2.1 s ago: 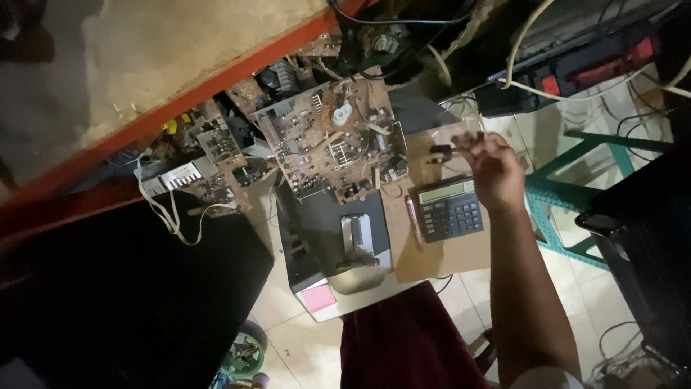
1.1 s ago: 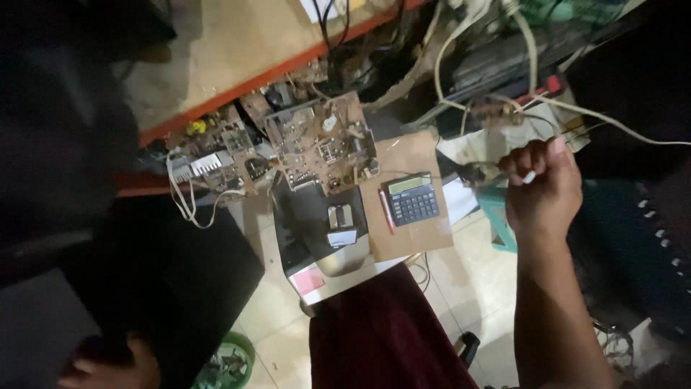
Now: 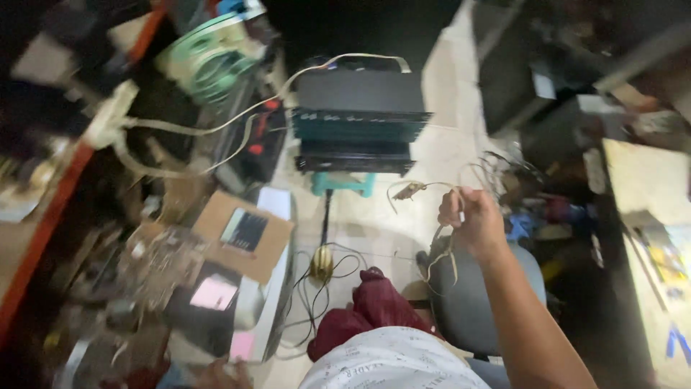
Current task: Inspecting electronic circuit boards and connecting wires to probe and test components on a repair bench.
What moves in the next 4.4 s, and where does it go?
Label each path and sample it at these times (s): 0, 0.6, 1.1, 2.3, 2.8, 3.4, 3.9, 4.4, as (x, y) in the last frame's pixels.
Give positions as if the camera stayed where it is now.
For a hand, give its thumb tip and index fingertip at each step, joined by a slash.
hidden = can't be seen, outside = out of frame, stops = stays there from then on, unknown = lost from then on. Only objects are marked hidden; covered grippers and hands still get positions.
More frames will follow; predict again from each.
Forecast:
green circuit board with cream wires: (409, 191) (509, 194) (538, 169) (582, 113) (537, 150) (535, 158) (612, 224) (639, 296)
right hand: (463, 187)/(460, 211) (533, 220)/(527, 231) (539, 215)/(540, 231) (578, 128)/(577, 142) (535, 174)/(533, 178) (550, 187)/(543, 193) (622, 257)/(611, 263) (657, 326)/(643, 327)

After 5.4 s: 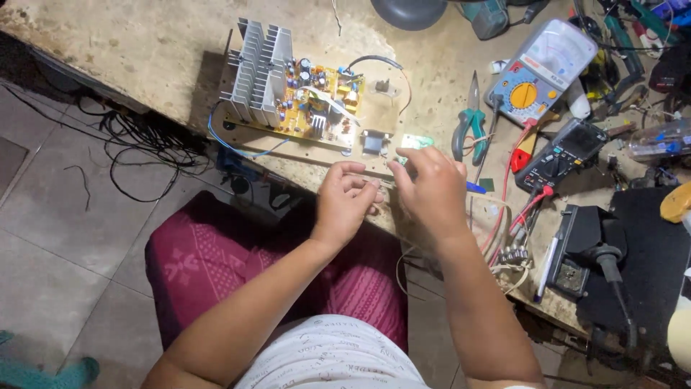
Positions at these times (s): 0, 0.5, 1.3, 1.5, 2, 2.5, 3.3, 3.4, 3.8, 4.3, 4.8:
green circuit board with cream wires: (415, 148) (416, 147) (417, 152) (417, 153) (418, 152) (417, 159) stops
left hand: (376, 182)/(368, 168) (372, 178)/(365, 174) (390, 170)/(388, 161) (390, 171)/(384, 158) (390, 173)/(385, 162) (388, 169)/(383, 161) (390, 175)/(382, 164) (392, 176)/(383, 166) (388, 171)/(380, 165) stops
right hand: (391, 166)/(397, 155) (382, 163)/(388, 162) (394, 176)/(409, 172) (391, 178)/(408, 173) (397, 180)/(404, 171) (438, 182)/(447, 175) (469, 211)/(473, 203) (444, 215)/(448, 207) (423, 219)/(421, 210) (478, 205)/(507, 192) (434, 205)/(430, 198)

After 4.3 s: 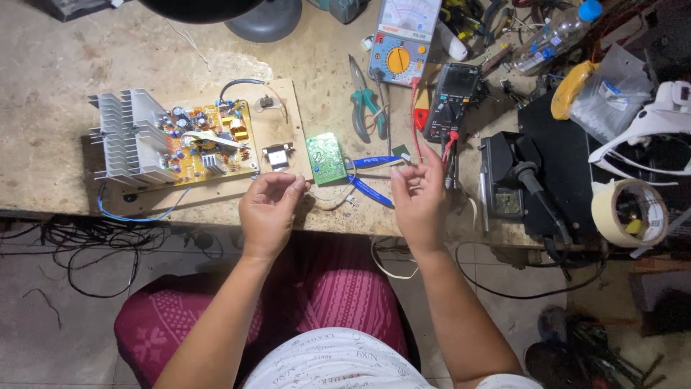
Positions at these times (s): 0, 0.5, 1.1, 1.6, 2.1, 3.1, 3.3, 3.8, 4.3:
green circuit board with cream wires: (326, 158) (326, 157) (328, 158) (329, 156) (327, 146) (349, 121) (350, 123) (352, 126) (347, 128)
left hand: (302, 179)/(293, 177) (301, 180)/(292, 178) (302, 184)/(295, 181) (333, 202)/(321, 183) (336, 172)/(342, 166) (389, 151)/(388, 133) (402, 138)/(404, 126) (358, 160)/(357, 154) (411, 244)/(410, 237)
right hand: (396, 174)/(415, 153) (359, 190)/(353, 185) (408, 199)/(416, 180) (434, 203)/(450, 181) (440, 202)/(444, 199) (483, 175)/(475, 179) (466, 189)/(460, 194) (467, 192)/(460, 155) (464, 193)/(456, 165)

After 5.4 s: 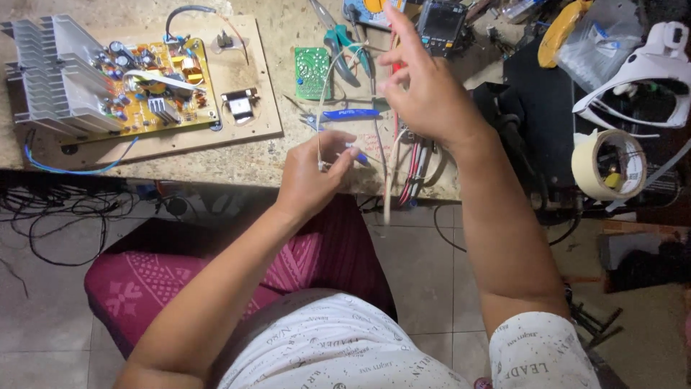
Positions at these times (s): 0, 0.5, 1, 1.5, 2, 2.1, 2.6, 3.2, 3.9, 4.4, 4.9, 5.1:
green circuit board with cream wires: (313, 72) (312, 72) (311, 73) (313, 73) (312, 75) (313, 75) (304, 74) (302, 74) (303, 71) (302, 62) (305, 70) (306, 72)
left hand: (359, 155)/(357, 147) (350, 144)/(347, 136) (340, 149)/(336, 138) (327, 133)/(325, 130) (328, 135)/(327, 129) (328, 136)/(327, 129) (349, 154)/(350, 147) (353, 202)/(345, 203) (278, 199)/(276, 189) (46, 172)/(14, 174) (105, 187)/(39, 176) (101, 183)/(41, 173)
right hand: (386, 99)/(388, 19) (354, 246)/(351, 223) (403, 195)/(403, 183) (397, 200)/(401, 192) (385, 208)/(387, 202) (386, 208)/(387, 202) (419, 209)/(438, 190) (383, 175)/(386, 157) (329, 146)/(329, 137) (295, 113)/(293, 116) (278, 124)/(278, 127) (271, 116)/(270, 118)

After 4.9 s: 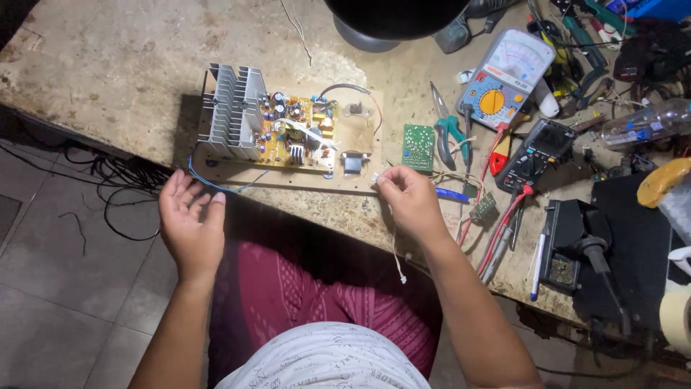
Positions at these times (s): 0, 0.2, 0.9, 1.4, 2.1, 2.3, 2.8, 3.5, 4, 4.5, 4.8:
green circuit board with cream wires: (418, 147) (419, 149) (414, 140) (410, 132) (407, 131) (404, 131) (398, 128) (401, 129) (406, 132) (409, 141) (418, 148)
amplifier board with heatsinks on wooden panel: (289, 130) (289, 130) (296, 141) (294, 146) (283, 142) (281, 139) (275, 139) (271, 139) (277, 141) (288, 148) (297, 149)
left hand: (220, 195)/(179, 174) (219, 191)/(182, 172) (223, 196)/(199, 189) (219, 194)/(198, 192) (212, 188)/(191, 186) (210, 187)/(190, 185) (215, 193)/(193, 188) (213, 195)/(195, 190) (215, 196)/(197, 193) (218, 202)/(203, 200) (220, 199)/(211, 205)
right hand: (380, 183)/(378, 186) (376, 176)/(374, 176) (383, 155)/(381, 154) (392, 150)/(387, 151) (393, 155)/(389, 154) (393, 150)/(389, 148) (390, 140)/(391, 139) (399, 153)/(393, 142) (404, 155)/(393, 151) (411, 161)/(400, 159) (489, 192)/(483, 182)

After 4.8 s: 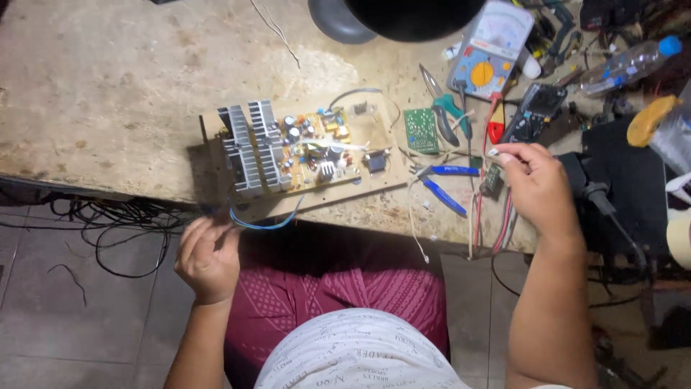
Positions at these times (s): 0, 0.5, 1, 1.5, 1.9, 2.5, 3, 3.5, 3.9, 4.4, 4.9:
green circuit board with cream wires: (420, 130) (417, 126) (419, 127) (409, 130) (411, 130) (416, 129) (455, 150) (487, 165) (497, 154) (498, 161) (490, 158)
small dark green circuit board: (491, 180) (491, 180) (491, 180) (491, 180) (491, 180) (485, 180) (554, 173) (586, 151) (587, 155) (606, 159) (606, 151)
left hand: (236, 220)/(229, 228) (264, 233)/(245, 234) (422, 260)/(408, 250) (417, 256)/(400, 268) (428, 259)/(422, 263) (418, 265)/(410, 267) (419, 261)/(418, 265) (439, 259)/(437, 248) (450, 262)/(449, 251) (458, 162)/(471, 145) (474, 166)/(481, 146)
right hand: (497, 159)/(489, 151) (498, 196)/(504, 181) (487, 212)/(500, 201) (515, 223)/(523, 214) (467, 202)/(497, 159) (472, 193)/(493, 170) (533, 187)/(557, 158) (559, 166)/(590, 134) (559, 171)/(593, 136) (568, 168)/(615, 135) (568, 166)/(613, 132)

